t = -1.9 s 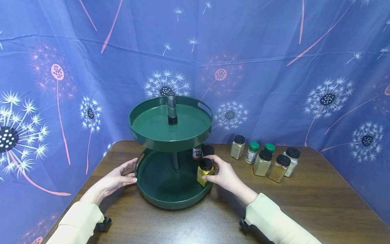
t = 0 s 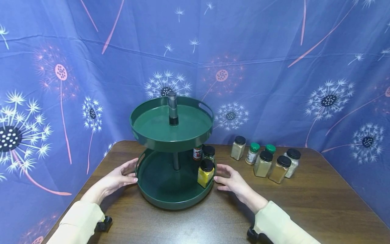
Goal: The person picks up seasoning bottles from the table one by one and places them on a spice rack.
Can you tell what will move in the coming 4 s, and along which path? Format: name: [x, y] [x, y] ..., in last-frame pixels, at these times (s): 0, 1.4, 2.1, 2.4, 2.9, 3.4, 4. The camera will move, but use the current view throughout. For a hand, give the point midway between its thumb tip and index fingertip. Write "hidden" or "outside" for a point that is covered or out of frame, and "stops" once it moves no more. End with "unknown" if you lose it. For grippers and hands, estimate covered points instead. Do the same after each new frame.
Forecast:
right hand: [219, 173] [219, 169] [219, 165] [220, 163] [219, 160] [219, 157] [217, 154]

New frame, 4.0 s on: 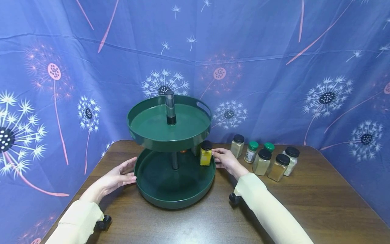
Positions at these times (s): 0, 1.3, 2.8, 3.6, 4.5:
right hand: [215, 152] [217, 152] [258, 139] [294, 143] [299, 153]

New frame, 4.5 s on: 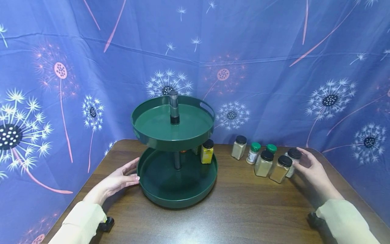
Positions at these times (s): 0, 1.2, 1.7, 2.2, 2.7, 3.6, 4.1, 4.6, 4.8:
white seasoning jar with black lid: [293, 161] [293, 162] [294, 161] [298, 159] [300, 152] [295, 139] [278, 140] [263, 145] [258, 146]
right hand: [302, 155] [300, 159] [301, 159] [307, 155] [309, 149] [307, 134] [289, 136] [273, 140] [267, 141]

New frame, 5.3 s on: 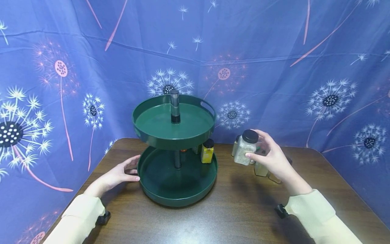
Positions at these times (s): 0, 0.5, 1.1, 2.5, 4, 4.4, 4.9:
white seasoning jar with black lid: [246, 147] [231, 152] [221, 154] [206, 165] [209, 167] stops
right hand: [254, 143] [239, 148] [229, 150] [211, 161] [214, 163] [214, 162] [222, 157]

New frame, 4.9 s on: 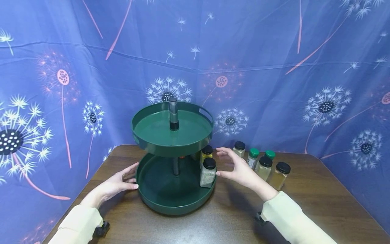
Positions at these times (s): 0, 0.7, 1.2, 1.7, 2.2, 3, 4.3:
right hand: [220, 162] [246, 154] [266, 150] [279, 154] [286, 161] [288, 166] [286, 171]

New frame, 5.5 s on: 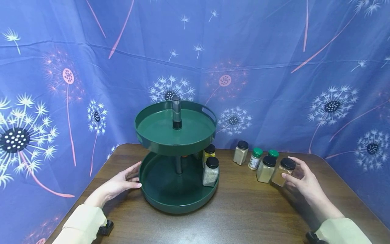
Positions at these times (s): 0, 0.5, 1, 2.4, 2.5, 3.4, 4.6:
brown spice jar with black lid: [283, 171] [286, 166] [287, 163] [268, 153] [266, 153] [243, 151] [217, 160]
right hand: [291, 167] [293, 161] [294, 158] [275, 147] [273, 146] [250, 144] [222, 154]

